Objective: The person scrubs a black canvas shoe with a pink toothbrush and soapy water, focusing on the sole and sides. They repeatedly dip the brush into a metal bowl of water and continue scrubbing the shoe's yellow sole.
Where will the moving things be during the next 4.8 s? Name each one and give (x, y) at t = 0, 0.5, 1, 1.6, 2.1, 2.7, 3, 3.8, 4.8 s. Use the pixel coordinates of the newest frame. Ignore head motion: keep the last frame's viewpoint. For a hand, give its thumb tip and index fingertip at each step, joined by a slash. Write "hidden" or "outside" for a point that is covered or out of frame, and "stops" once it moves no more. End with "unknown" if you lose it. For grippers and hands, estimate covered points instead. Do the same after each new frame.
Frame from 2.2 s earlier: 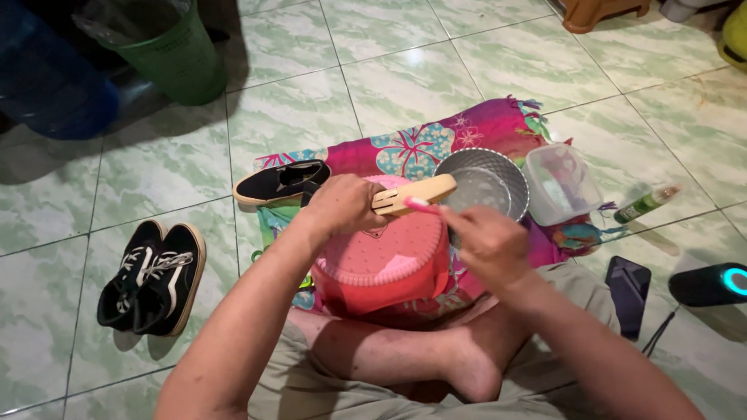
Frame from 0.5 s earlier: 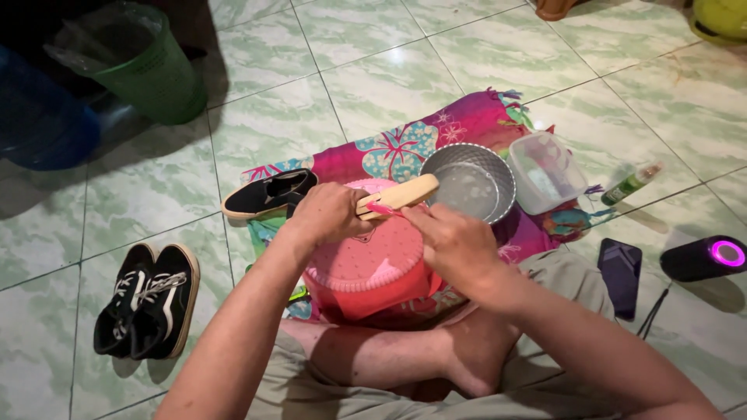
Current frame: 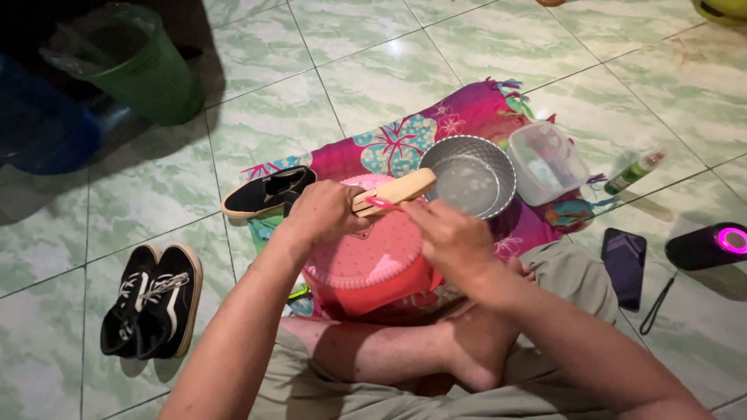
pink toothbrush: (398, 209) (460, 184) (445, 184) (443, 202) (436, 207) (442, 194) (434, 197) (441, 190) (450, 189)
right hand: (430, 224)/(406, 212) (472, 207)/(458, 188) (457, 203)/(442, 188) (451, 216)/(447, 201) (447, 209)/(440, 204) (449, 202)/(443, 192) (443, 204)/(436, 196) (448, 200)/(446, 189) (452, 202)/(450, 192)

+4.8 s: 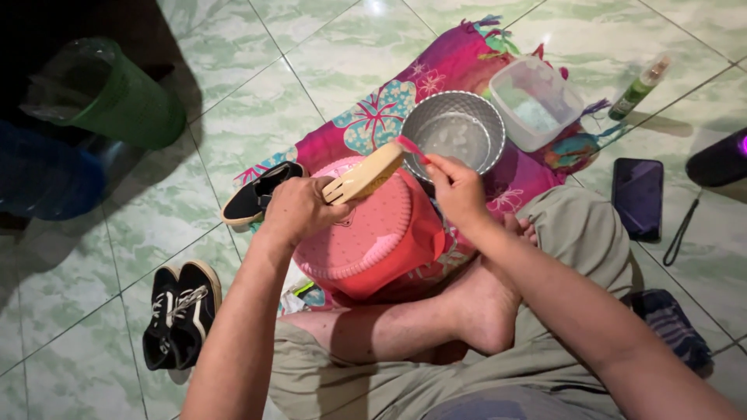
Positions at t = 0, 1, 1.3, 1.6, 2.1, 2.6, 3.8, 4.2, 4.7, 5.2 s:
pink toothbrush: (423, 157) (418, 149) (396, 164) (401, 166) (384, 168) (367, 214) (377, 191) (410, 174) (414, 179) (422, 164)
right hand: (427, 171)/(423, 161) (427, 153)/(419, 150) (411, 171)/(400, 163) (423, 187)/(391, 161) (407, 204)/(373, 166) (403, 240)/(365, 216) (410, 211)/(381, 187) (422, 186)/(411, 167) (421, 186)/(412, 172) (433, 170)/(421, 155)

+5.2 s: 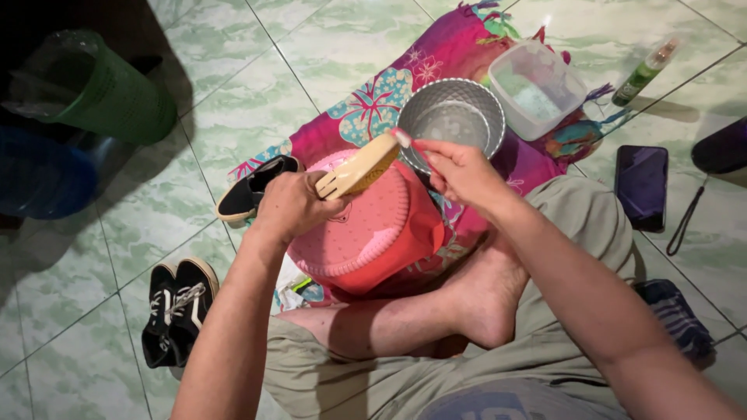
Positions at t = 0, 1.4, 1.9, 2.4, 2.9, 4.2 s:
pink toothbrush: (420, 153) (407, 134) (409, 131) (423, 126) (408, 136) (367, 160)
right hand: (431, 159)/(419, 143) (413, 135)/(401, 136) (414, 128)/(406, 130) (433, 127)/(432, 120) (414, 137)/(423, 129) (384, 126)/(395, 147)

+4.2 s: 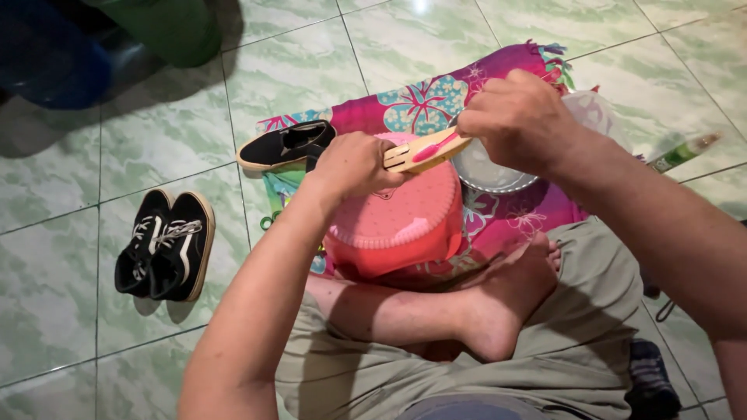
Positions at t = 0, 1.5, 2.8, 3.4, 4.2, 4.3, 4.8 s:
pink toothbrush: (448, 139) (434, 132) (436, 159) (436, 162) (466, 159) (464, 163) (474, 162)
left hand: (406, 177)/(380, 169) (399, 183)/(388, 161) (399, 180)/(385, 161) (397, 179)/(386, 160) (424, 180)/(411, 148) (409, 183)/(395, 154) (406, 164)/(408, 141)
right hand: (479, 112)/(482, 135) (449, 135)/(457, 131) (453, 159)/(454, 161) (456, 164)/(448, 165) (466, 170)/(469, 164) (466, 172)/(468, 166) (475, 173)/(479, 167)

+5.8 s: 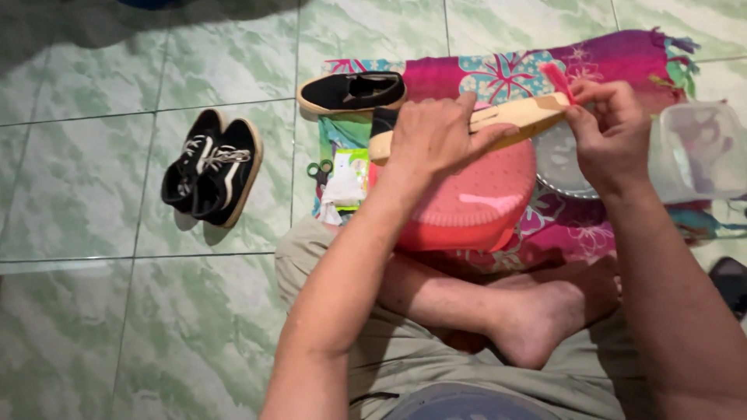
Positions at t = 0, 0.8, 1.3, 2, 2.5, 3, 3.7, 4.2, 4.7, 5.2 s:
black canvas slip-on shoe with yellow sole: (469, 125) (464, 121) (473, 120) (467, 120) (448, 139) (442, 152) (446, 152) (441, 152) (449, 150) (452, 149)
pink toothbrush: (570, 96) (569, 99) (570, 152) (553, 150) (496, 168) (492, 192) (488, 204) (507, 196) (532, 188) (530, 202)
left hand: (509, 128)/(461, 112) (518, 147)/(526, 94) (501, 144)/(506, 111) (460, 153)/(444, 124) (441, 170)/(413, 151) (443, 199)/(430, 176) (457, 212)/(440, 185) (440, 205)/(436, 188) (454, 207)/(446, 188) (463, 205)/(452, 183)
right hand: (568, 105)/(578, 97) (573, 114)/(579, 111) (570, 164)/(573, 154) (561, 160)/(561, 163) (501, 175)/(500, 173) (499, 195)/(503, 191) (503, 206)/(502, 204) (522, 200)/(518, 201) (550, 189)/(551, 201) (555, 201)/(549, 209)

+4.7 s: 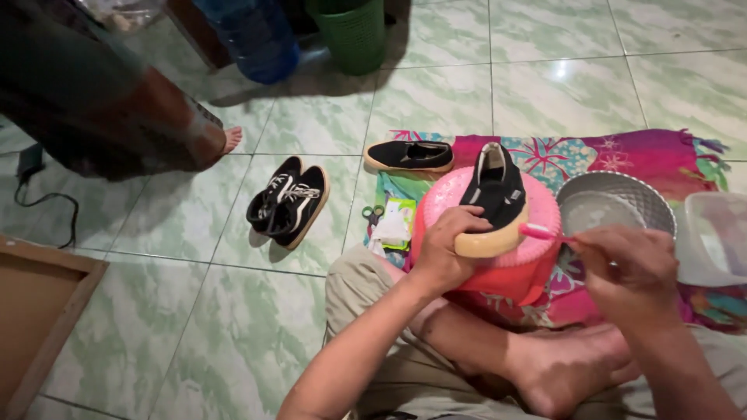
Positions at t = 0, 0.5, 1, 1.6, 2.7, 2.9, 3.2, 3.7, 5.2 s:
black canvas slip-on shoe with yellow sole: (494, 201) (496, 200) (510, 202) (517, 201) (476, 210) (486, 195) (500, 190) (490, 192) (470, 201)
pink toothbrush: (560, 238) (558, 248) (558, 263) (559, 261) (528, 240) (553, 250) (576, 266) (563, 273) (534, 223)
left hand: (494, 246)/(489, 229) (502, 244)/(494, 225) (495, 241)/(508, 229) (525, 244)/(524, 229) (472, 242)/(451, 236) (507, 243)/(494, 229) (550, 213)/(548, 207) (442, 210)/(403, 150) (438, 221)/(425, 226)
right hand: (576, 241)/(575, 250) (579, 251)/(573, 255) (583, 268)/(572, 263) (578, 265)/(576, 263) (532, 248)/(532, 244) (553, 270)/(556, 253) (573, 291)/(581, 269) (566, 293)/(574, 285) (558, 244)/(550, 238)

